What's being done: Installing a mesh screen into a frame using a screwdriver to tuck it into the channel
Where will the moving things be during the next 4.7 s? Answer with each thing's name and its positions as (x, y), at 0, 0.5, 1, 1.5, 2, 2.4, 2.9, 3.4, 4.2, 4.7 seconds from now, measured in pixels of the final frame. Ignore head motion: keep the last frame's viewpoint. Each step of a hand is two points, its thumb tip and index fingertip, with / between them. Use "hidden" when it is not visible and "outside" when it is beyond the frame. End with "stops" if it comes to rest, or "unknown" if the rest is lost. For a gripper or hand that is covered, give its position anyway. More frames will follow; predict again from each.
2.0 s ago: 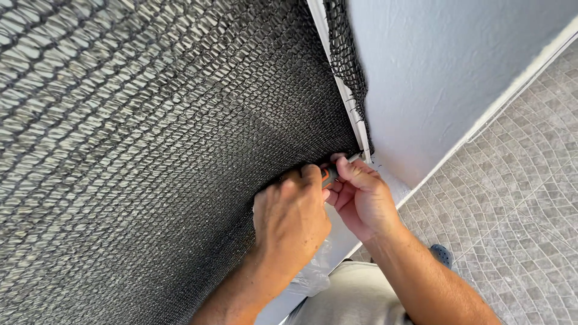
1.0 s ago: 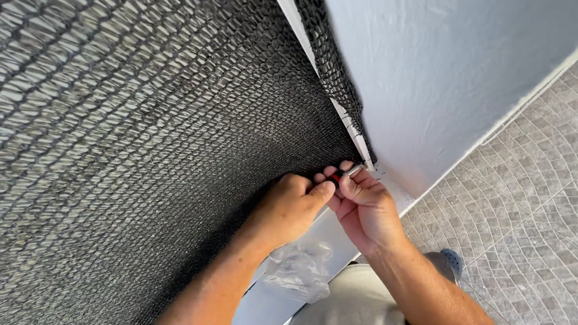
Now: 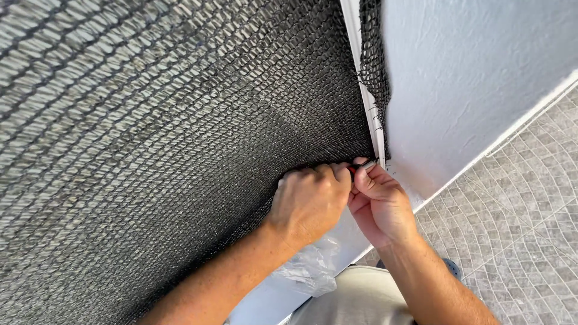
orange and black screwdriver: (354, 171) (348, 175) (349, 174) (355, 174) (350, 173) (365, 165) (367, 167) (367, 169) stops
left hand: (339, 185)/(336, 175) (346, 186)/(324, 187) (331, 187)/(328, 174) (355, 182)/(345, 198) (348, 193)/(336, 174) (361, 167)/(347, 172) (358, 157)/(347, 177) (354, 156)/(341, 173) (357, 167)/(345, 172) (356, 172)/(343, 173)
right hand: (362, 171)/(357, 167) (356, 173)/(355, 162) (356, 173)/(349, 171) (363, 170)/(351, 167) (359, 166)/(352, 171) (371, 159)/(361, 172) (381, 186)/(387, 173) (370, 190)/(396, 167) (369, 192)/(391, 170) (369, 195)/(397, 167)

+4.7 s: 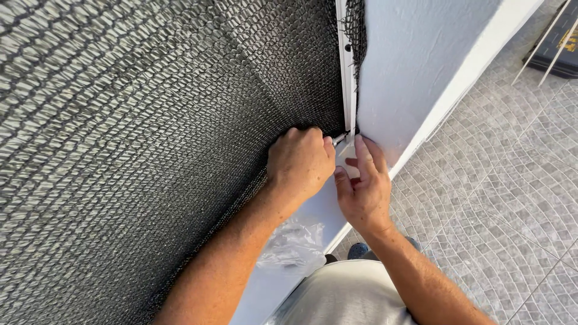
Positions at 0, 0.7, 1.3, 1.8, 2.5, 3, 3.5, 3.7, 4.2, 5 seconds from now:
orange and black screwdriver: (334, 142) (335, 142) (336, 142) (334, 143) (335, 145) (332, 146) (333, 147) (333, 147) (334, 148) (318, 161)
left hand: (327, 140)/(315, 147) (330, 141)/(317, 148) (329, 140)/(315, 150) (331, 142)/(316, 150) (330, 144)/(318, 150) (330, 144)/(318, 152) (329, 146)/(319, 152) (330, 147)/(320, 154) (329, 147)/(319, 155) (334, 169)/(317, 175)
right hand: (340, 166)/(361, 135) (319, 175)/(346, 135) (336, 172)/(365, 131) (338, 169)/(361, 131) (346, 166)/(361, 133) (342, 166)/(363, 132) (346, 166)/(362, 132) (348, 166)/(360, 136) (350, 163)/(366, 131) (350, 158)/(358, 130)

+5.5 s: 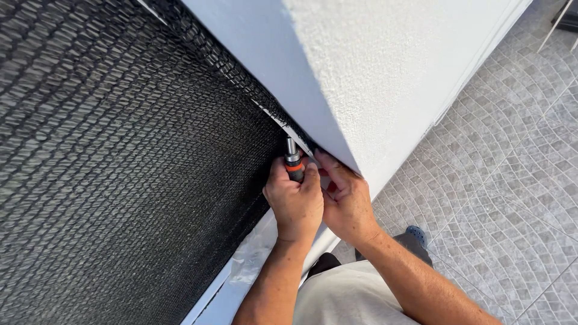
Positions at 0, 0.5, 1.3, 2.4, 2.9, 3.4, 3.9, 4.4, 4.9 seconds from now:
left hand: (311, 164)/(300, 163) (312, 153)/(299, 163) (313, 158)/(297, 160) (315, 157)/(298, 156) (317, 151)/(297, 150) (316, 157)/(295, 151) (315, 159)/(296, 154) (304, 155)/(292, 156) (301, 156)/(289, 155)
right hand: (315, 184)/(315, 151) (327, 194)/(314, 165) (325, 195)/(320, 151) (317, 192)/(316, 152) (324, 196)/(319, 164) (323, 194)/(320, 164) (325, 190)/(323, 148) (321, 194)/(318, 152) (320, 194)/(319, 152)

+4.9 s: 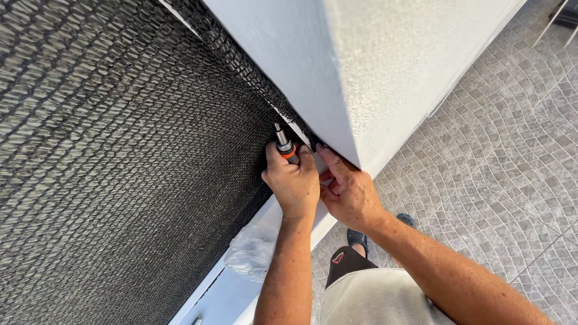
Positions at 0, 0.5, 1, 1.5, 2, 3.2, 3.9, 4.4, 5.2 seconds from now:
orange and black screwdriver: (286, 150) (289, 154) (290, 150) (294, 152) (292, 153) (285, 152) (301, 188) (326, 209) (305, 149)
small black screw: hidden hidden hidden hidden hidden hidden (338, 203) (342, 206) (348, 211)
left hand: (301, 149)/(290, 149) (307, 151)/(296, 150) (301, 148)/(296, 148) (304, 151)/(298, 158) (305, 152)/(299, 156) (300, 148)/(307, 158) (312, 183)/(316, 202) (339, 206)/(337, 227) (315, 152)/(300, 135)
right hand: (319, 186)/(319, 146) (319, 187)/(318, 146) (319, 186)/(319, 145) (316, 186)/(318, 145) (317, 186)/(316, 148) (319, 202)/(318, 162) (339, 205)/(332, 172) (344, 216)/(340, 213) (348, 217)/(342, 212)

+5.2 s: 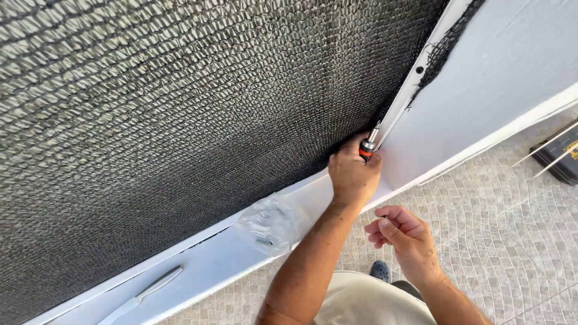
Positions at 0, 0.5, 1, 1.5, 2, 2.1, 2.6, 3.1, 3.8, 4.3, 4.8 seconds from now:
orange and black screwdriver: (367, 148) (366, 143) (363, 142) (363, 172) (402, 178) (405, 172) (399, 161) (392, 161) (393, 159) stops
left hand: (375, 154)/(367, 134) (376, 149)/(371, 133) (374, 150)/(368, 135) (370, 175)/(370, 169) (394, 179)/(389, 176) (397, 176)/(389, 170) (391, 169)/(378, 160) (384, 172)/(381, 168) (384, 172)/(381, 162) (386, 170)/(381, 157) (386, 170)/(384, 158)
right hand: (383, 222)/(376, 216) (420, 200)/(413, 191) (401, 158)/(391, 163) (398, 141)/(375, 158) (366, 139)/(369, 149) (371, 130)/(374, 141) (361, 129)/(365, 129) (361, 126)/(368, 126) (365, 125)/(370, 130) (368, 131)/(368, 120) (361, 137)/(372, 125)

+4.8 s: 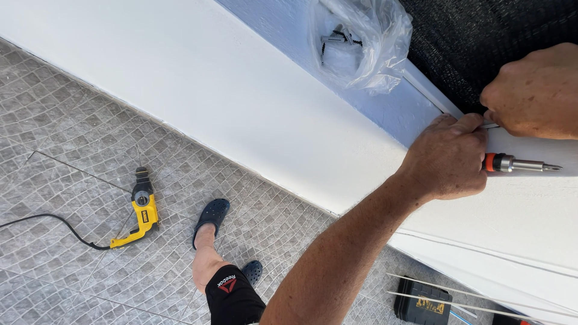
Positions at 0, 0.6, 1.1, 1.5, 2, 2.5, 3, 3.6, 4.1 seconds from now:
right hand: (489, 114)/(504, 119) (500, 120)/(499, 123) (525, 111)/(510, 120) (496, 116)/(510, 117) (492, 117)/(508, 121) (518, 114)/(505, 118) (501, 114)/(508, 124) (500, 117)/(507, 122) (516, 114)/(516, 129)

